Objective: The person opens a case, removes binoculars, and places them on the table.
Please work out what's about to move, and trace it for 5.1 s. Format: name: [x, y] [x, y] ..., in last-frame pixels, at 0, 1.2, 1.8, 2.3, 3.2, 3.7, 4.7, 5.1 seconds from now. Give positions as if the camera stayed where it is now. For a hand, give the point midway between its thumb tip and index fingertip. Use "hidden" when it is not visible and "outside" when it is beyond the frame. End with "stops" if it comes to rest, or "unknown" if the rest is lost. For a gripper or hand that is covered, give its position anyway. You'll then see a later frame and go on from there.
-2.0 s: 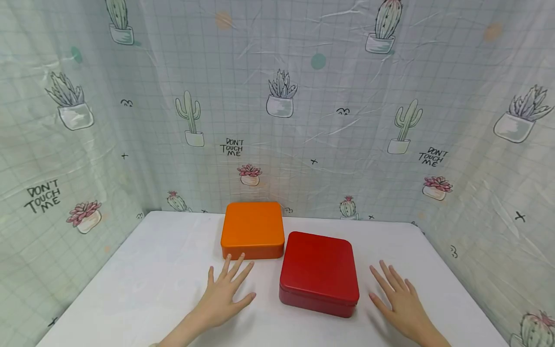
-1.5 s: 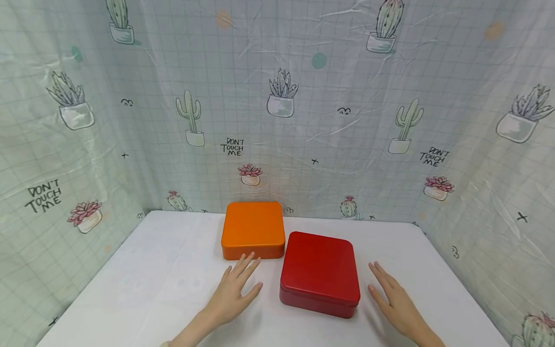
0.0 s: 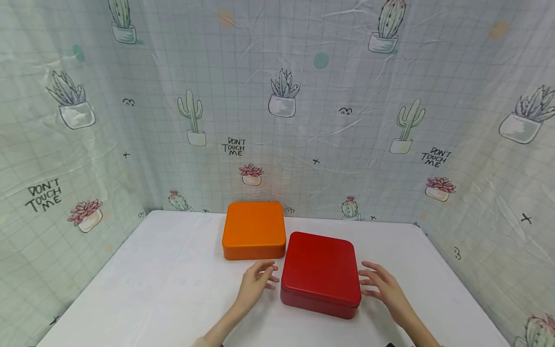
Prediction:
red square tin lid: [321, 266] [321, 266] [321, 265] [321, 264] [322, 264] [324, 261] [332, 260] [339, 263]
left hand: [273, 265] [279, 275] [281, 278] [281, 277] [282, 277] [283, 276] [290, 270] [296, 271]
right hand: [363, 265] [359, 281] [357, 285] [357, 285] [359, 286] [361, 282] [372, 282] [378, 285]

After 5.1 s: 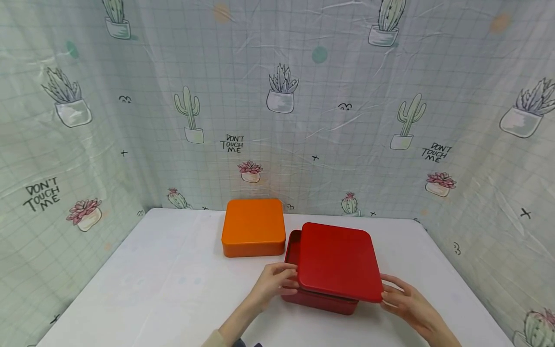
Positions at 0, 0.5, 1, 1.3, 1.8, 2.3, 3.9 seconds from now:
red square tin lid: [339, 260] [350, 263] [358, 264] [362, 264] [373, 265] [384, 268] [406, 280]
left hand: [295, 269] [305, 271] [314, 271] [319, 271] [327, 273] [335, 274] [365, 283]
right hand: [378, 282] [389, 286] [399, 288] [407, 287] [422, 289] [435, 290] [459, 301]

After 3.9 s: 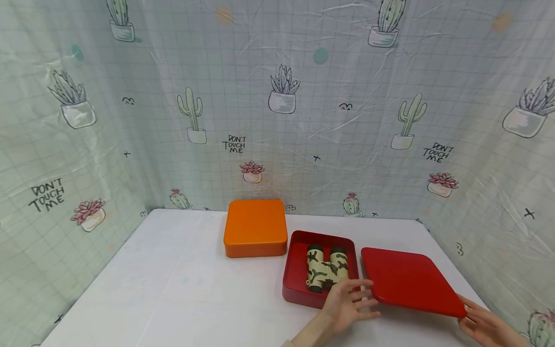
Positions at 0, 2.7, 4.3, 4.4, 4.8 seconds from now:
left hand: [366, 282] [381, 289] [379, 289] [378, 286] [372, 281]

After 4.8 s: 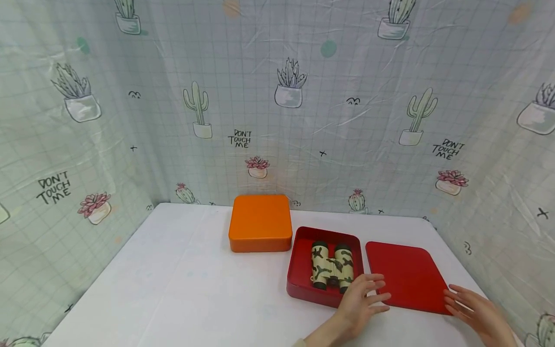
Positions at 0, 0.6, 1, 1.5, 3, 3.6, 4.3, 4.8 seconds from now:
left hand: [377, 279] [353, 282] [331, 284] [316, 282] [300, 300] stops
right hand: [453, 286] [429, 279] [411, 280] [393, 276] [350, 267] [335, 266] [327, 272] [326, 275]

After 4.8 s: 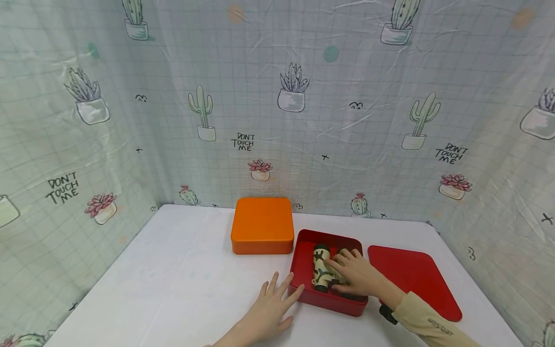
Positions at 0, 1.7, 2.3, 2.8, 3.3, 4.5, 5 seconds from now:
camouflage binoculars: [334, 270] [337, 266] [338, 263] [342, 255] [349, 248] [369, 228] [375, 221]
right hand: [327, 277] [330, 273] [332, 266] [336, 260] [343, 253] [363, 232] [369, 225]

